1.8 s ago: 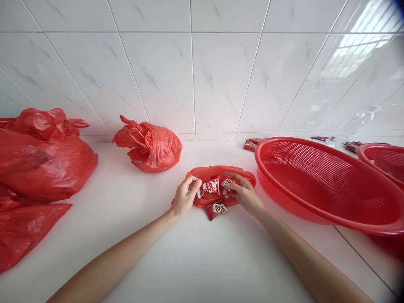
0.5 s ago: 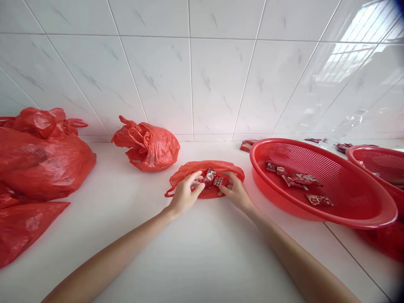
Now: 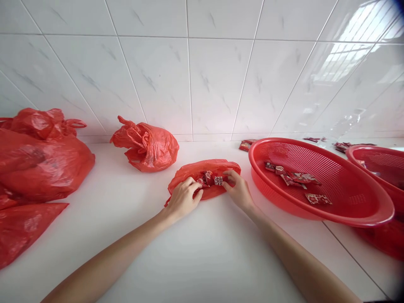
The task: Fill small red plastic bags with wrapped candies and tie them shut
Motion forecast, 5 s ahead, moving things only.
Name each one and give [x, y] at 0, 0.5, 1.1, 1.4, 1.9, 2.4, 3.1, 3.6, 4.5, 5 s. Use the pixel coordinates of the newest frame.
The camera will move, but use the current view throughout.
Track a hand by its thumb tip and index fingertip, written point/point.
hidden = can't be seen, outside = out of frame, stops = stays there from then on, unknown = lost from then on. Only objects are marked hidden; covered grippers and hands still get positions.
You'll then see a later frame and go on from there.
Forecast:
small red plastic bag: [205, 178] [206, 184] [208, 189] [207, 187] [206, 184] [203, 187] stops
bunch of red wrapped candies: [211, 178] [208, 181] [213, 183] [209, 185] [211, 186] [208, 183] [202, 185] [199, 184] [208, 186] [206, 186]
left hand: [201, 190]/[203, 189] [211, 216]/[216, 222] [205, 201]/[216, 194] [200, 198]/[198, 181] [197, 208]/[211, 191] [198, 204]/[200, 203] [189, 196]/[194, 185] [194, 196]/[200, 177] [197, 190]/[203, 178] [197, 186]/[200, 180]
right hand: [223, 182]/[222, 176] [223, 182]/[220, 181] [221, 186]/[223, 174] [219, 195]/[222, 174] [221, 188]/[224, 161] [221, 191]/[218, 180] [222, 191]/[218, 185] [215, 191]/[211, 186] [218, 186]/[226, 193] [216, 185]/[223, 191]

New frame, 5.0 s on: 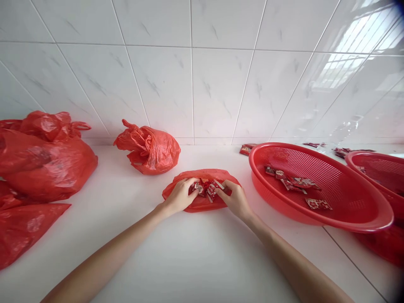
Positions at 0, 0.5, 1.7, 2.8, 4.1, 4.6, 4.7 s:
small red plastic bag: [203, 189] [204, 186] [203, 176] [201, 180] [219, 196] [220, 192] [216, 190]
bunch of red wrapped candies: [206, 189] [207, 184] [199, 174] [205, 182] hidden hidden hidden
left hand: [198, 189]/[201, 183] [194, 190]/[197, 177] [167, 165]/[176, 154] [163, 156]/[166, 148] [228, 121]/[224, 105] [237, 119]/[235, 105] [236, 116]/[234, 104]

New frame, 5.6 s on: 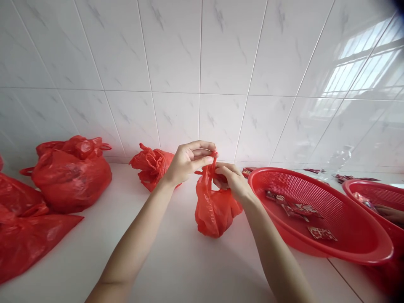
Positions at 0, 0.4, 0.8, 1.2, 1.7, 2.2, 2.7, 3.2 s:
small red plastic bag: [215, 207] [209, 208] [210, 201] [210, 200] [207, 201] [202, 196] [197, 196] [202, 195]
left hand: [215, 159]/[217, 150] [212, 157]/[213, 148] [211, 178]/[214, 173] [211, 177]/[211, 179] [209, 166]/[217, 171] [205, 165]/[208, 169] [193, 160]/[191, 164] [190, 156]/[188, 161]
right hand: [215, 170]/[220, 178] [211, 165]/[217, 179] [213, 164]/[211, 170] [213, 166]/[210, 171] [214, 165]/[210, 170] [211, 172]/[202, 167] [221, 188]/[207, 191] [217, 174]/[214, 182]

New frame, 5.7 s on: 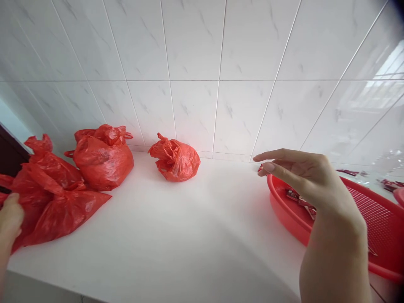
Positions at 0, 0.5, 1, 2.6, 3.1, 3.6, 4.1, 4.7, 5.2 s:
small red plastic bag: hidden hidden hidden [180, 140] [185, 143] [160, 135] [189, 154] [222, 173] [220, 185]
right hand: [267, 166]/[259, 160] [244, 192]/[234, 181] [231, 202]/[222, 189] [198, 178]/[200, 165] [203, 153]/[205, 143] unknown

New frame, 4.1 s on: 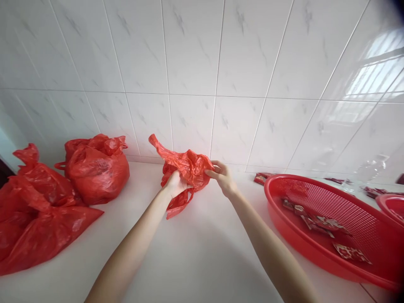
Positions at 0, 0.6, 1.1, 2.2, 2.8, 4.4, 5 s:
small red plastic bag: [188, 166] [221, 184] [220, 197] [211, 207] [219, 209] [219, 204] [219, 203]
left hand: [187, 166]/[194, 167] [187, 162]/[194, 169] [206, 184]/[211, 176] [199, 176]/[207, 171] [201, 207]/[211, 202] [198, 216]/[199, 210] [201, 212]/[208, 219]
right hand: [207, 168]/[208, 163] [231, 194]/[231, 183] [239, 214]/[242, 219] [247, 216]/[237, 206] [240, 218]/[233, 205] [225, 217]/[237, 231] [242, 217]/[233, 223]

